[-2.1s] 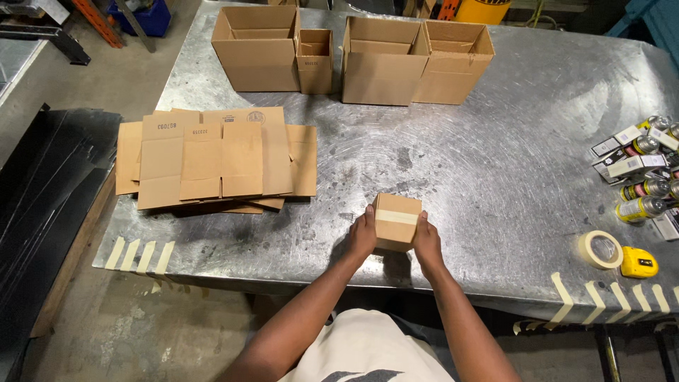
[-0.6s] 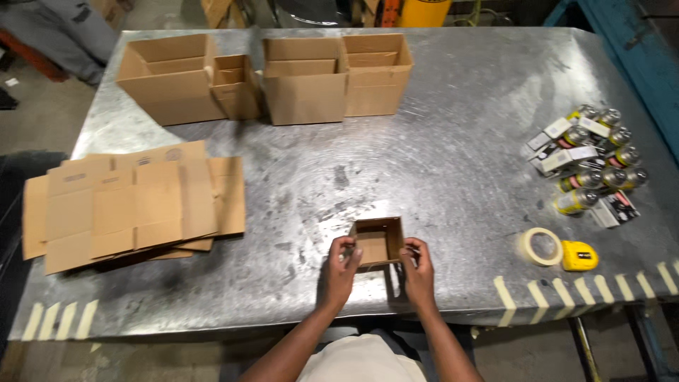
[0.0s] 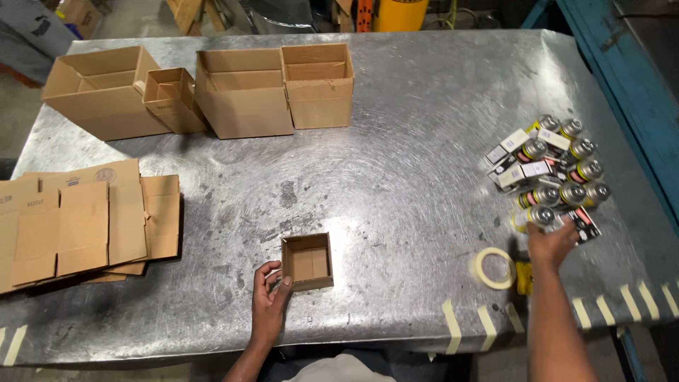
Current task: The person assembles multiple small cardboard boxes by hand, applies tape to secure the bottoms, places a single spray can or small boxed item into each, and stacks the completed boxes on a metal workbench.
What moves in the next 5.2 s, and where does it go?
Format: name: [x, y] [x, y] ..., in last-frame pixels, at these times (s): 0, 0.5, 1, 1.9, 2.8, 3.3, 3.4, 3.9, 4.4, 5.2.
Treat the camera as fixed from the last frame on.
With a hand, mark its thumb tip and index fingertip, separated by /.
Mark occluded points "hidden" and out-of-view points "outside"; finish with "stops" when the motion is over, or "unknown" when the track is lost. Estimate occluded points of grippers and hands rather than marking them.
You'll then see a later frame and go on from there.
small cardboard box: [308, 262] [310, 263] [309, 269] [309, 267] [385, 130] [389, 99] stops
yellow spray can: [533, 220] [518, 224] [321, 256] [294, 270] [375, 129] [384, 96] [387, 98] hidden hidden hidden
small cardboard box: [60, 232] [60, 232] [60, 232] [60, 232] [60, 232] [60, 232] [60, 232] [60, 232] [66, 231] [264, 309]
left hand: [287, 279]/[280, 265] [289, 281]/[298, 263] [297, 291]/[289, 254] [299, 294]/[292, 262] [301, 288]/[305, 276] [262, 304]/[269, 296] [243, 302]/[248, 292] [22, 276]/[1, 265] [60, 273]/[39, 252] [261, 268]/[247, 282]
right hand: [529, 222]/[561, 218] [509, 220]/[539, 225] [332, 275]/[335, 234] [329, 267]/[332, 260] [406, 133]/[402, 129] [411, 103]/[409, 98] [414, 112]/[406, 115] [174, 248]/[165, 227] [106, 257]/[127, 231] [296, 290]/[309, 276]

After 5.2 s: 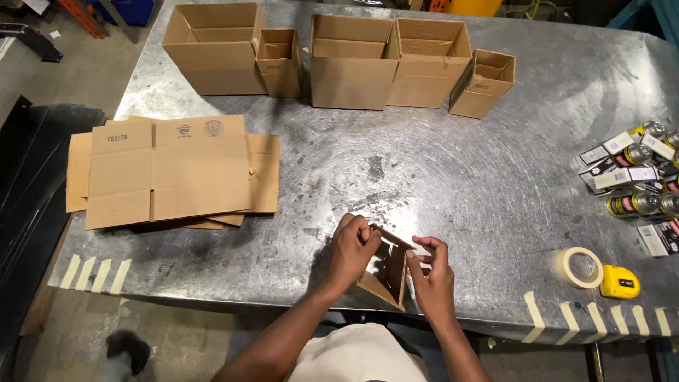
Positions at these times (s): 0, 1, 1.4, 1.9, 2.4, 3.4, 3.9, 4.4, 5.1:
small cardboard box: [384, 267] [392, 272] [393, 270] [390, 269] [373, 260] [334, 253] [330, 252] [334, 253] [351, 254]
strip of masking tape: [120, 276] [120, 276] [120, 276] [120, 276] [120, 276] [120, 276] [120, 278] [87, 289] [254, 286]
left hand: [374, 230]/[363, 241] [384, 300]/[383, 255] [385, 293]/[385, 258] [383, 278]/[373, 260] [357, 263]/[363, 243] [137, 304]/[129, 297] [129, 294]/[134, 310] [104, 276]/[112, 284] [270, 281]/[283, 277]
right hand: [409, 255]/[418, 244] [412, 254]/[405, 243] [402, 261]/[405, 243] [409, 271]/[399, 248] [388, 266]/[383, 241] [346, 263]/[351, 230] [344, 259]/[351, 228] [350, 259]/[353, 231] [344, 282]/[355, 238]

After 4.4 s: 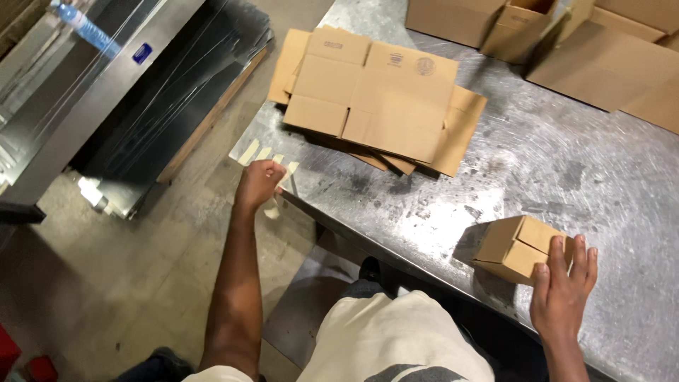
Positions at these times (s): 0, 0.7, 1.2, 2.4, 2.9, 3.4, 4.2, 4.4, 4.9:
small cardboard box: [520, 250] [535, 259] [535, 259] [538, 259] [544, 261] [547, 263] [542, 260] stops
strip of masking tape: [285, 177] [541, 263] [565, 310] [559, 264] [570, 266] [577, 268] [569, 264] stops
left hand: [284, 171]/[286, 180] [501, 256]/[512, 257] [538, 323]/[551, 313] [521, 252]/[525, 245] [531, 253]/[530, 244] [541, 258]/[540, 246] [534, 258]/[520, 253] [533, 258]/[518, 251] [529, 247]/[513, 251]
right hand: [544, 266]/[557, 238] [552, 290]/[610, 254] [551, 322]/[550, 319] [562, 269]/[559, 270] [562, 271]/[559, 272] [556, 266]/[558, 268] [558, 267]/[569, 272] [561, 269]/[577, 272] [560, 264]/[567, 275]

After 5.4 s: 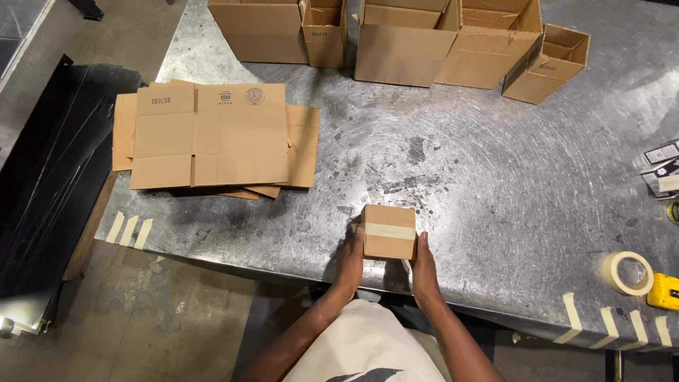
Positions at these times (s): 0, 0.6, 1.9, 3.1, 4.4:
small cardboard box: [388, 232] [388, 233] [464, 250] [478, 253] [478, 251]
small black and white product box: hidden outside outside [657, 179] [468, 245]
left hand: [363, 231]/[364, 229] [359, 227]/[362, 228] [449, 249]/[462, 240] [468, 276]/[472, 222] [466, 280]/[465, 220]
right hand: [423, 232]/[409, 224] [415, 236]/[409, 229] [484, 265]/[491, 263] [661, 186]/outside [475, 261]/[476, 244]

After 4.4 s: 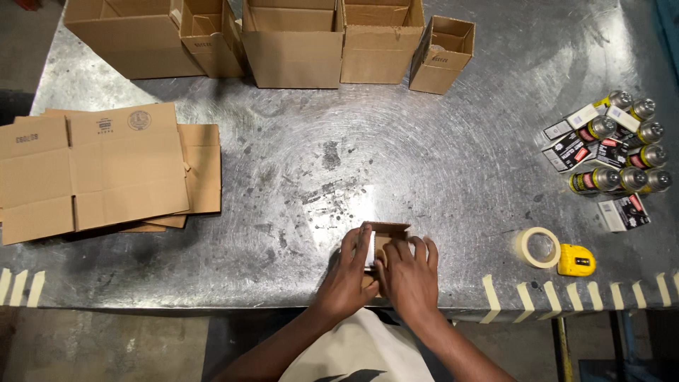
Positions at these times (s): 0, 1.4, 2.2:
small black and white product box: [373, 250] [377, 257] [378, 265]
left hand: [378, 284]/[367, 226] [378, 286]/[374, 230] [387, 296]/[378, 242]
right hand: [386, 263]/[386, 246] [392, 260]/[389, 234] [403, 272]/[399, 251]

